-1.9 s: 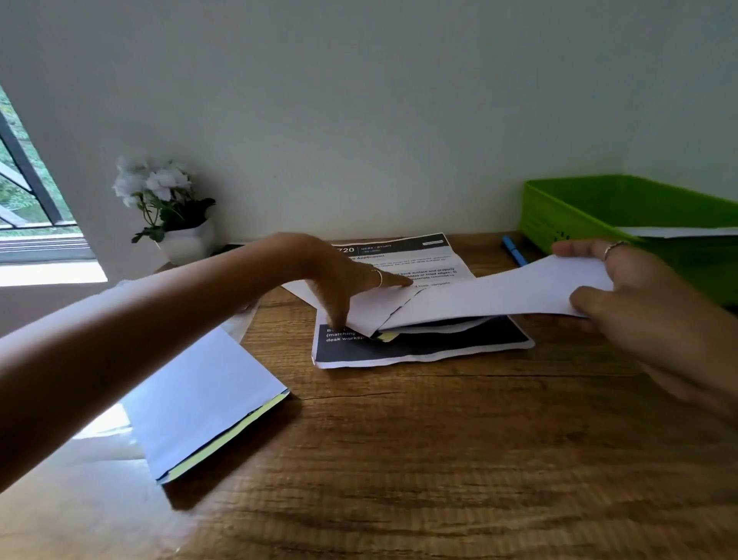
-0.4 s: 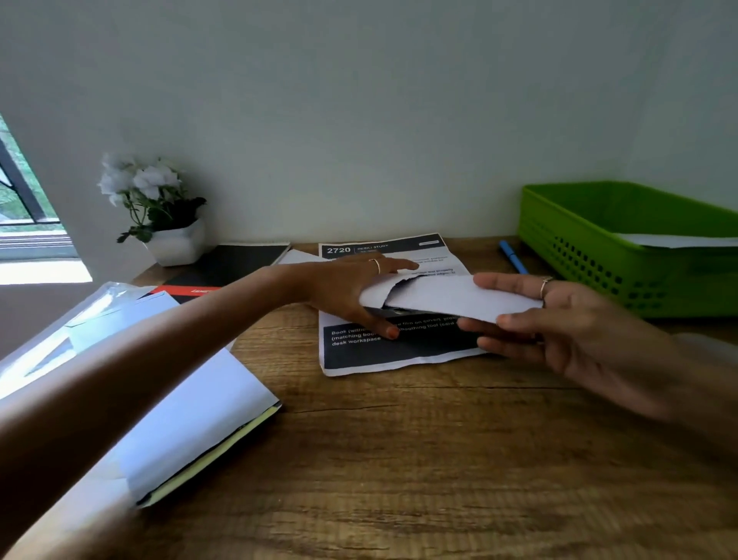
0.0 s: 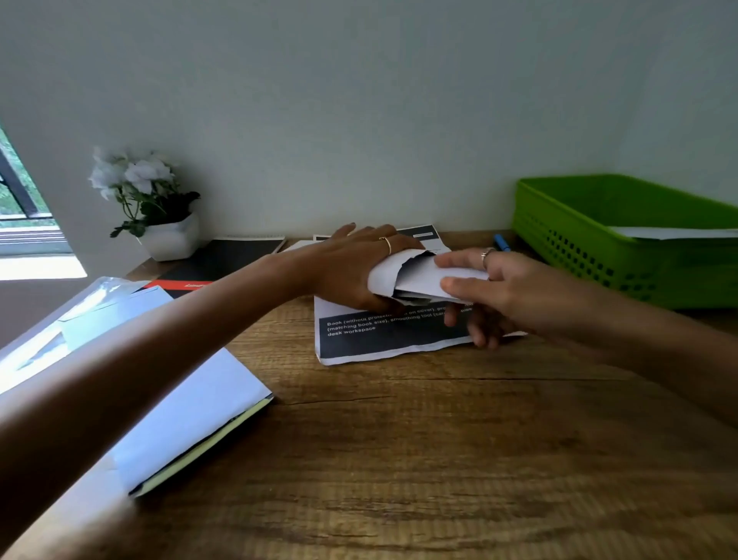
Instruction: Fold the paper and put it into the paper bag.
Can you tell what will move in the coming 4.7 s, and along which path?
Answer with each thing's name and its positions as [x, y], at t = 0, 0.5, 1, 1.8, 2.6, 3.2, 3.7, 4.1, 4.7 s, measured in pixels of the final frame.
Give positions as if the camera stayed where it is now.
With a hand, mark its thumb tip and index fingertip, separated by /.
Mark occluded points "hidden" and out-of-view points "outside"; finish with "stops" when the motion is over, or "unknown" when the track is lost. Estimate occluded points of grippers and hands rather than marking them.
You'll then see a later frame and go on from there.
white paper envelope: [381, 275] [384, 267] [341, 236] [349, 262] [376, 278] [386, 230] [341, 192] [329, 141] [323, 202]
left hand: [406, 307]/[425, 243] [413, 297]/[430, 231] [432, 316]/[458, 241] [440, 340]/[463, 267] [389, 310]/[411, 289] [376, 226]/[385, 193] [340, 153]/[348, 132] outside [292, 123]/[195, 65]
right hand: [438, 279]/[428, 252] [492, 313]/[496, 289] [423, 341]/[437, 297] [462, 353]/[451, 335] [444, 305]/[431, 296] [438, 223]/[428, 232] [398, 167]/[388, 159] [388, 253]/[381, 214] [407, 271]/[393, 256]

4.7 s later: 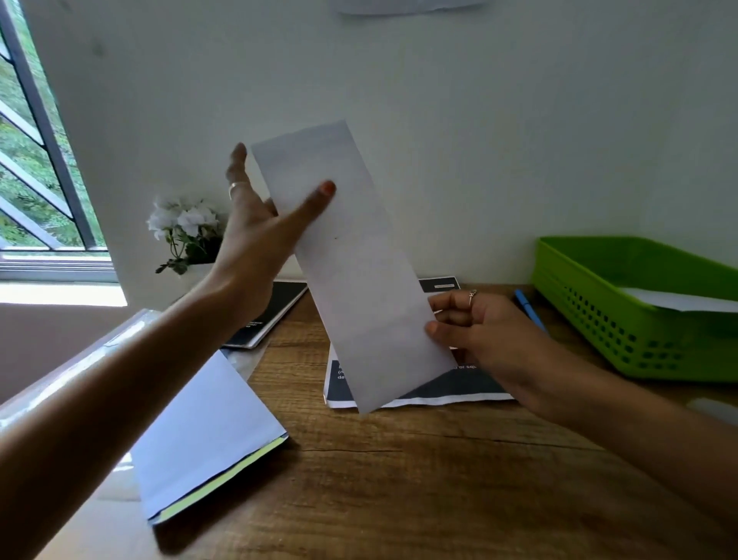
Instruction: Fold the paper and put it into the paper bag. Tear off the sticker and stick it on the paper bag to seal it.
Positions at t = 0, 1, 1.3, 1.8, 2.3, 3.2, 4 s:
white paper envelope: [352, 263] [378, 366] [375, 375] [405, 412] stops
roll of stickers: [715, 410] [715, 410] [715, 410] [715, 429] [631, 398] [439, 373] [455, 395]
green sticker: hidden hidden hidden hidden hidden [447, 377] [465, 398]
left hand: [329, 190]/[253, 140] [377, 379]/[369, 327] [377, 385]/[361, 333] [384, 367]/[372, 328] [442, 389]/[442, 340] [424, 354]/[465, 337] [441, 372]/[476, 355]
right hand: [425, 325]/[413, 309] [449, 376]/[428, 359] [467, 380]/[444, 366] [707, 404]/[716, 404] [624, 416]/[631, 415] [478, 383]/[456, 341] [473, 392]/[471, 386]

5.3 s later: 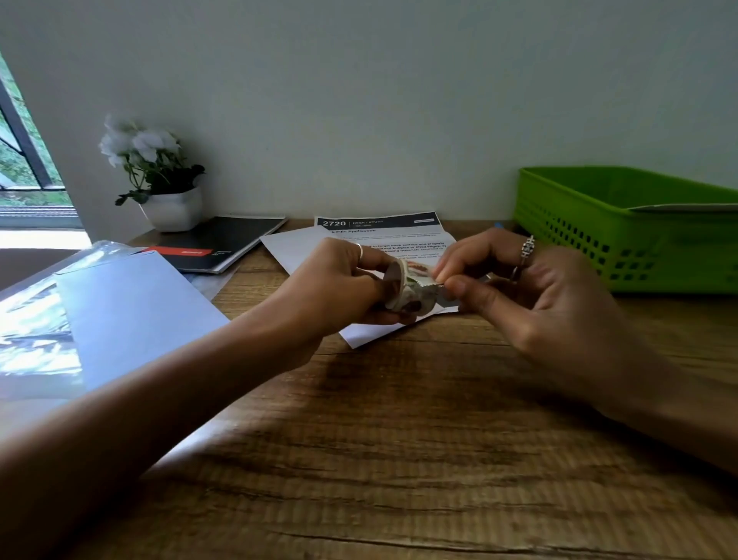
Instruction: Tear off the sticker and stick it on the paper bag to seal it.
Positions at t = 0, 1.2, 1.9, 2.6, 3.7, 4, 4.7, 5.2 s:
white paper envelope: [302, 247] [302, 247] [302, 247] [356, 282] stops
roll of stickers: [408, 290] [525, 295] [579, 304] stops
green sticker: [439, 294] [547, 192] [538, 201] [428, 293] [417, 331] [416, 334] [414, 330] [412, 329]
left hand: [398, 293]/[418, 278] [501, 286]/[508, 275] [525, 281]/[517, 291] [389, 331]/[382, 285] [387, 343]/[399, 294] [392, 343]/[397, 295] [389, 345]/[396, 298] [386, 346]/[397, 296]
right hand: [447, 283]/[437, 280] [529, 198]/[563, 184] [534, 208]/[545, 198] [427, 296]/[430, 286] [415, 333]/[419, 319] [416, 340]/[418, 326] [413, 340]/[412, 321] [414, 340]/[401, 314]

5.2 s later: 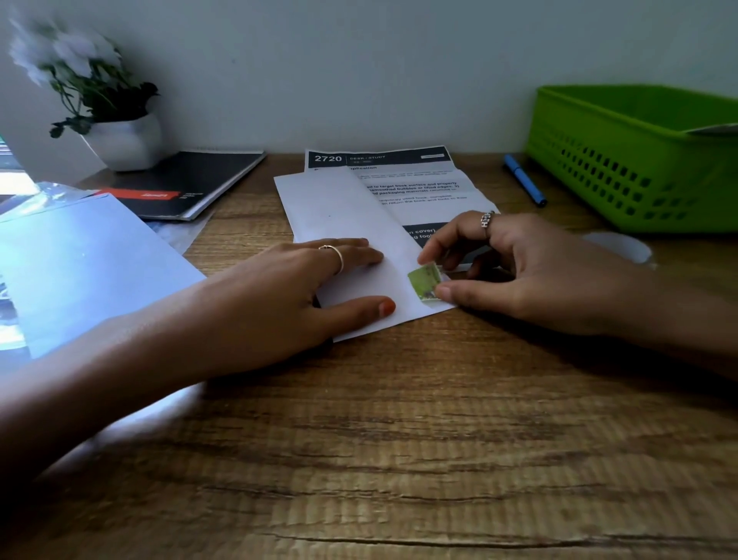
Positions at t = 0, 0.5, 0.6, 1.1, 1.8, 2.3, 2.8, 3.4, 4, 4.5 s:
white paper envelope: [363, 234] [367, 254] [364, 220] [357, 223] [359, 225] [365, 232] [369, 233] [367, 235] [364, 243] [362, 241]
left hand: [402, 306]/[406, 243] [408, 306]/[430, 241] [406, 307]/[423, 243] [405, 308]/[421, 245] [407, 308]/[424, 248] [405, 305]/[428, 271] [407, 308]/[435, 278] [401, 306]/[431, 278] [386, 275]/[370, 214] [364, 289]/[334, 221]
right hand: [428, 294]/[413, 265] [431, 290]/[428, 246] [429, 292]/[424, 246] [412, 293]/[409, 250] [395, 270]/[415, 253] [409, 265]/[421, 261] [417, 269]/[420, 260] [419, 279]/[418, 262] [422, 220]/[429, 229] [407, 258]/[416, 258]

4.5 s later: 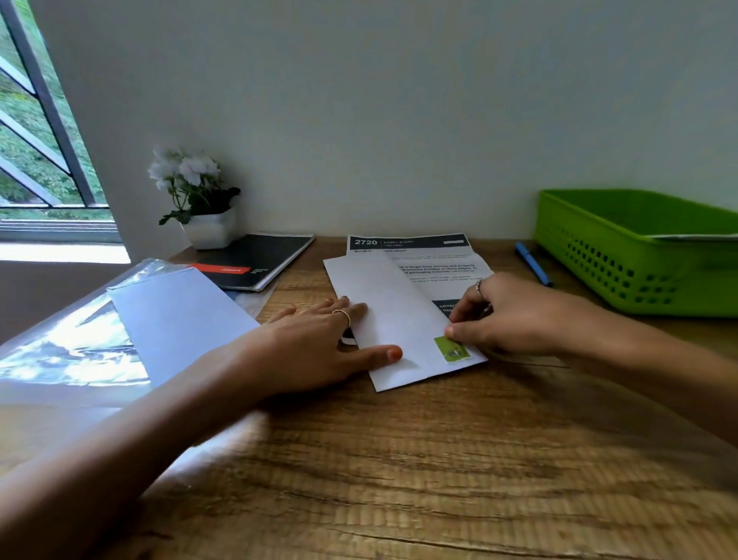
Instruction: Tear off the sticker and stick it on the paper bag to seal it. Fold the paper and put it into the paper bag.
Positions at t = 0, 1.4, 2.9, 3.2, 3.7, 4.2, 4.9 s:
white paper envelope: [398, 314] [394, 282] [711, 214] [680, 225] [684, 233] stops
printed sheet with black bands: [432, 277] [432, 277] [432, 277] [432, 277] [437, 278] [444, 319] [431, 329]
left hand: [400, 352]/[373, 297] [397, 323]/[367, 267] [562, 325]/[518, 277] [521, 330]/[486, 291] [507, 331]/[459, 310] [537, 415]/[479, 369] [386, 312]/[362, 283]
right hand: [433, 329]/[441, 328] [439, 312]/[437, 278] outside outside outside/[709, 160] [453, 243]/[446, 253] [478, 268]/[484, 263]

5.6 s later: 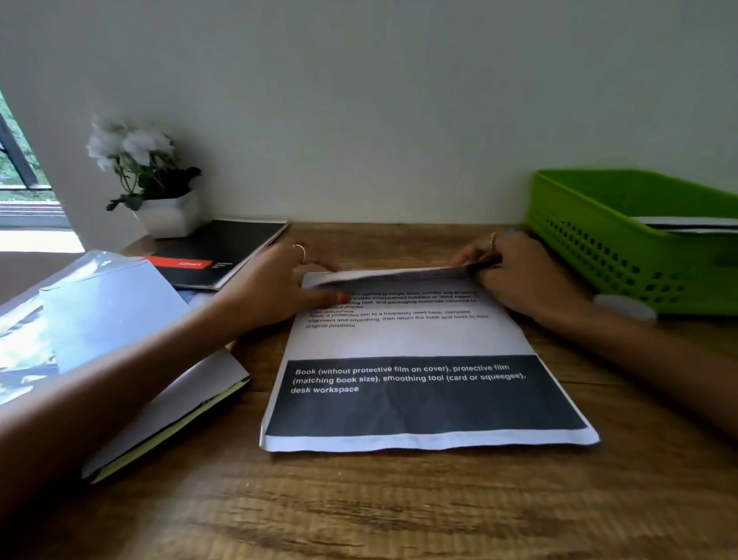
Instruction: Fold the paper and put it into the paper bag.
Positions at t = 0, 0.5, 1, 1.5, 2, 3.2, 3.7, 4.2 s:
printed sheet with black bands: [415, 341] [413, 346] [409, 349] [404, 350] [412, 350] [413, 330] [421, 310] [413, 300]
left hand: [350, 295]/[337, 269] [363, 285]/[369, 275] [364, 289]/[376, 274] [382, 291]/[380, 268] [380, 294]/[374, 266] [372, 288]/[349, 233] [332, 269]/[328, 237] [320, 261]/[330, 251]
right hand: [480, 268]/[451, 260] [419, 298]/[426, 271] [385, 280]/[421, 312] [378, 295]/[372, 266] [437, 284]/[440, 266] [454, 265]/[445, 250] [470, 248]/[470, 230] [475, 260]/[475, 253]

